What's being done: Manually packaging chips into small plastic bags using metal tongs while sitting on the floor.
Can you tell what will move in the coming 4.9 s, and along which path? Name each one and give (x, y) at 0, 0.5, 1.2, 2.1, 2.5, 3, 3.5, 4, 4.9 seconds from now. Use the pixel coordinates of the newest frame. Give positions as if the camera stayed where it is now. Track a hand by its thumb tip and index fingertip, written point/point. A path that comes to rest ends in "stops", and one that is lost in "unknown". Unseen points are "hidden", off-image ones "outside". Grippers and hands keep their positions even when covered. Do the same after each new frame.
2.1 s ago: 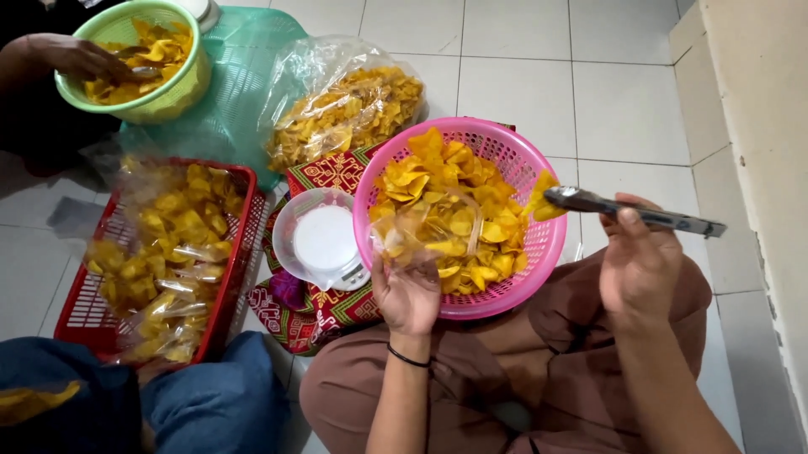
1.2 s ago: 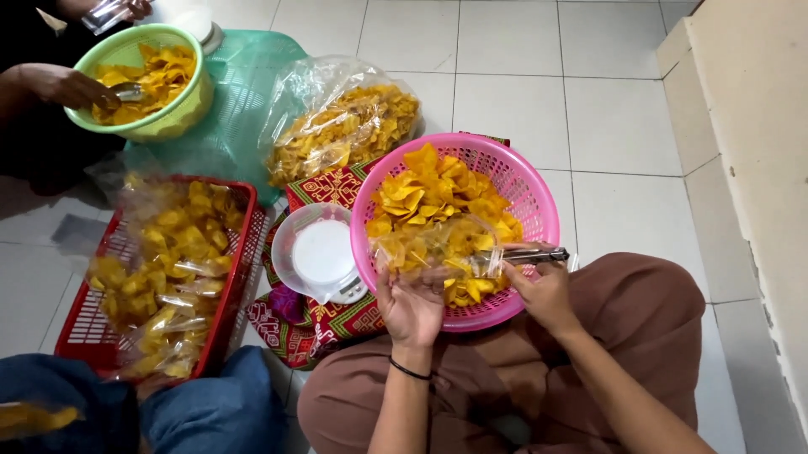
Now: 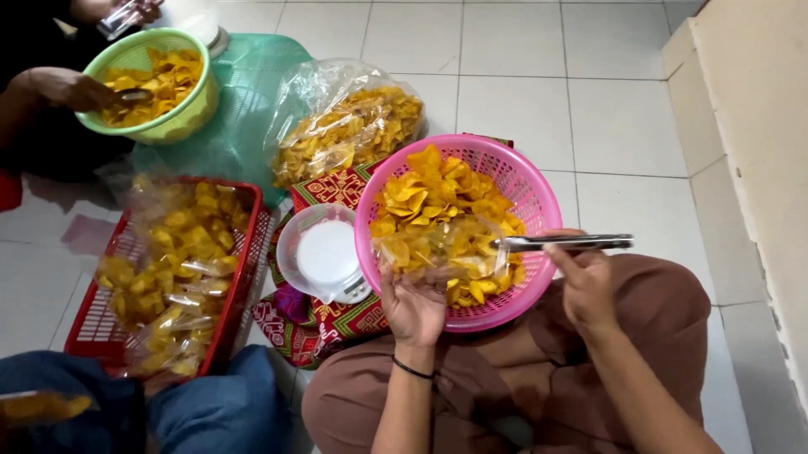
metal tongs: (562, 242) (521, 263) (582, 239) (632, 228) (593, 225) (617, 221) (524, 272) (503, 248) (531, 182)
small clear plastic bag of chips: (442, 252) (441, 253) (435, 253) (443, 247) (439, 249) (442, 243) (451, 224) (431, 213) (399, 222)
left hand: (390, 268)/(407, 245) (386, 270)/(403, 252) (385, 269)/(407, 264) (390, 266)/(409, 255) (396, 266)/(410, 249) (396, 266)/(404, 258) (422, 265)/(432, 245) (410, 258)/(419, 248) (384, 253)/(397, 245)
right hand: (544, 249)/(549, 237) (503, 288)/(513, 265) (561, 249)/(563, 231) (629, 238)/(619, 214) (571, 244)/(570, 214) (591, 233)/(596, 203) (492, 279)/(510, 246) (474, 254)/(491, 238) (509, 210)/(511, 168)

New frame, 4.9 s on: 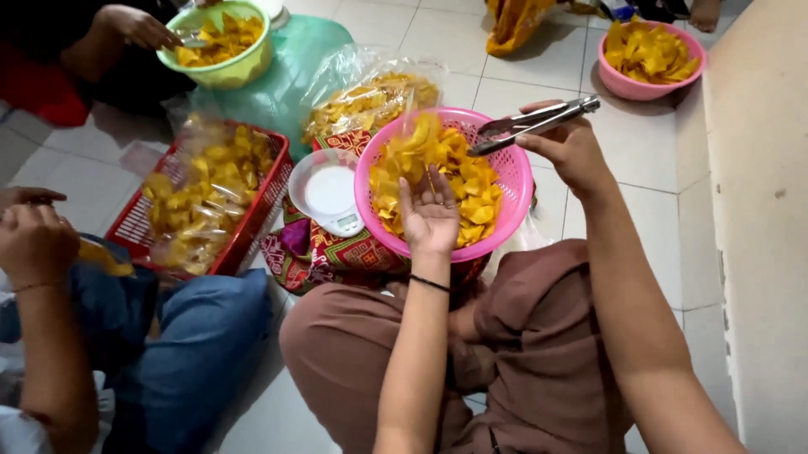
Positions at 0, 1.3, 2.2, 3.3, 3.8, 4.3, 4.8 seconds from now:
metal tongs: (535, 122) (538, 129) (542, 95) (554, 107) (553, 114) (545, 119) (525, 132)
small clear plastic bag of chips: (418, 154) (412, 176) (443, 179) (428, 182) (430, 141) (423, 155) (427, 154)
left hand: (400, 178)/(412, 176) (398, 206)/(410, 194) (418, 205)/(428, 197) (465, 164)/(446, 171) (428, 136)/(428, 137) (427, 150)/(422, 145) (429, 156)/(421, 143)
right hand: (512, 144)/(520, 110) (522, 146)/(524, 129) (524, 122)/(524, 90) (551, 115)/(547, 99) (544, 119)/(542, 105) (537, 126)/(534, 112) (516, 142)/(516, 128)

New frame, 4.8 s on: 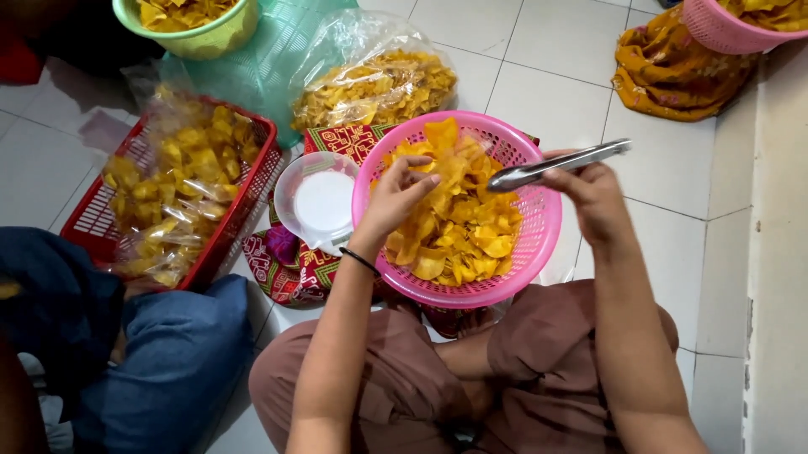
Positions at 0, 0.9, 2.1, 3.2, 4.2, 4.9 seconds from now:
metal tongs: (558, 165) (486, 194) (540, 167) (522, 182) (501, 199) (518, 183)
small clear plastic bag of chips: (436, 177) (429, 174) (412, 167) (414, 168) stops
left hand: (438, 180)/(429, 161) (445, 176)/(424, 136) (406, 151)/(398, 136) (415, 153)/(402, 131) (428, 169)/(417, 144) (430, 167)/(418, 143)
right hand: (545, 177)/(546, 156) (473, 223)/(473, 186) (525, 190)/(530, 154) (504, 203)/(506, 176) (489, 221)/(485, 183) (497, 205)/(500, 179)

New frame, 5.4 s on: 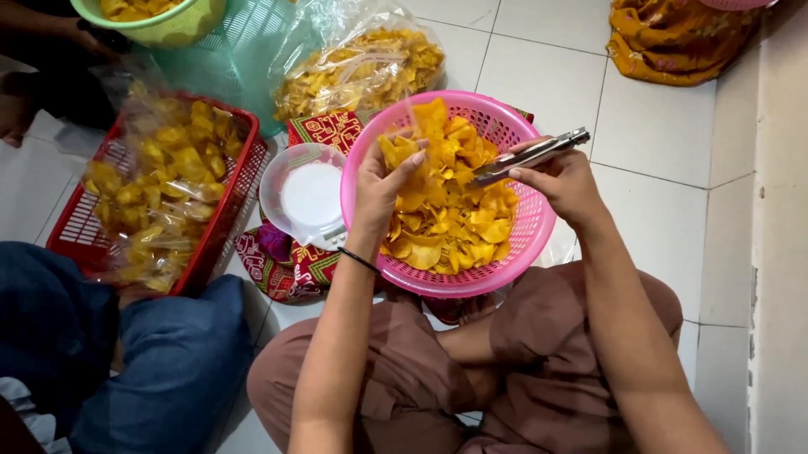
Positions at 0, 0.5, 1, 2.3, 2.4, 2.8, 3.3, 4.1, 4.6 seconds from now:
metal tongs: (530, 156) (517, 172) (496, 179) (533, 158) (541, 154) (584, 136) (645, 123) (604, 142) (598, 143)
small clear plastic bag of chips: (408, 159) (406, 161) (407, 160) (410, 160) (409, 159) (414, 161) (452, 165) (476, 164) (474, 165)
left hand: (419, 158)/(407, 132) (418, 157)/(406, 132) (418, 159)/(406, 133) (418, 162)/(406, 138) (418, 162)/(406, 137) (427, 164)/(416, 140) (473, 196)/(463, 166) (484, 204)/(477, 174) (492, 202)/(484, 170)
right hand: (507, 176)/(511, 148) (501, 193)/(504, 164) (476, 201)/(477, 186) (510, 173)/(516, 151) (519, 168)/(523, 147) (568, 144)/(572, 124) (660, 132)/(657, 108) (591, 154)/(600, 129) (584, 156)/(589, 130)

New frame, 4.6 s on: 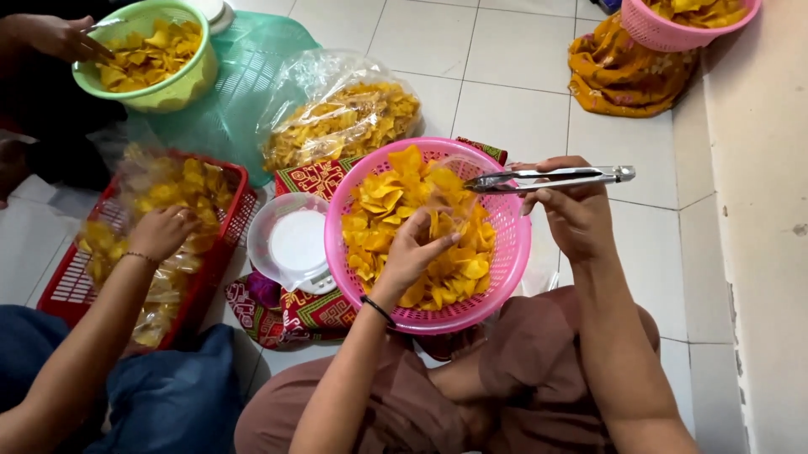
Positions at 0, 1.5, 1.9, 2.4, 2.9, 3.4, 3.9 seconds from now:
metal tongs: (549, 178) (517, 185) (477, 215) (474, 215) (478, 219) stops
small clear plastic bag of chips: (442, 204) (400, 202) stops
left hand: (461, 238)/(452, 208) (406, 208)/(395, 186) (418, 214)/(405, 194) (418, 214)/(404, 194) (418, 214)/(405, 194) (416, 213)/(403, 194) (404, 209)/(397, 192)
right hand: (538, 190)/(541, 166) (499, 210)/(509, 170) (471, 239)/(466, 214) (467, 242)/(463, 206) stops

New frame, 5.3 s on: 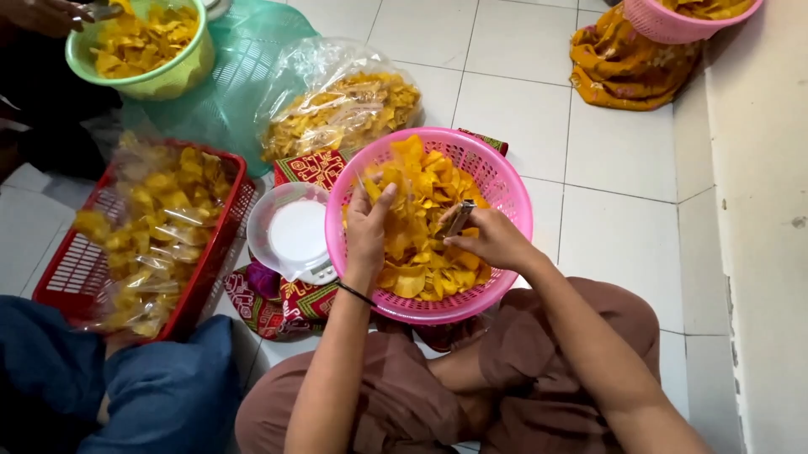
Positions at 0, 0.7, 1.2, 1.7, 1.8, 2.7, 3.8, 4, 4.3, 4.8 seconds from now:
metal tongs: (458, 219) (517, 174) (550, 159) (556, 157) (558, 157) (565, 156) (584, 157) (585, 157) (537, 185) (459, 237)
small clear plastic bag of chips: (393, 194) (392, 194) (403, 194) (405, 194) (405, 194) (413, 194) (450, 191) (435, 189) (411, 197) (400, 199)
left hand: (388, 189)/(381, 173) (387, 190)/(381, 173) (411, 198)/(403, 179) (413, 199)/(405, 182) (413, 199)/(406, 182) (422, 205)/(414, 188) (454, 222)/(445, 196) (447, 217)/(438, 195) (423, 201)/(416, 183) (411, 200)/(404, 183)
right hand: (449, 245)/(448, 233) (490, 193)/(491, 170) (541, 164)/(536, 151) (552, 161)/(545, 148) (557, 160)/(549, 146) (566, 160)/(557, 144) (563, 164)/(566, 144) (565, 163)/(568, 145) (512, 211)/(510, 178) (461, 261)/(454, 250)

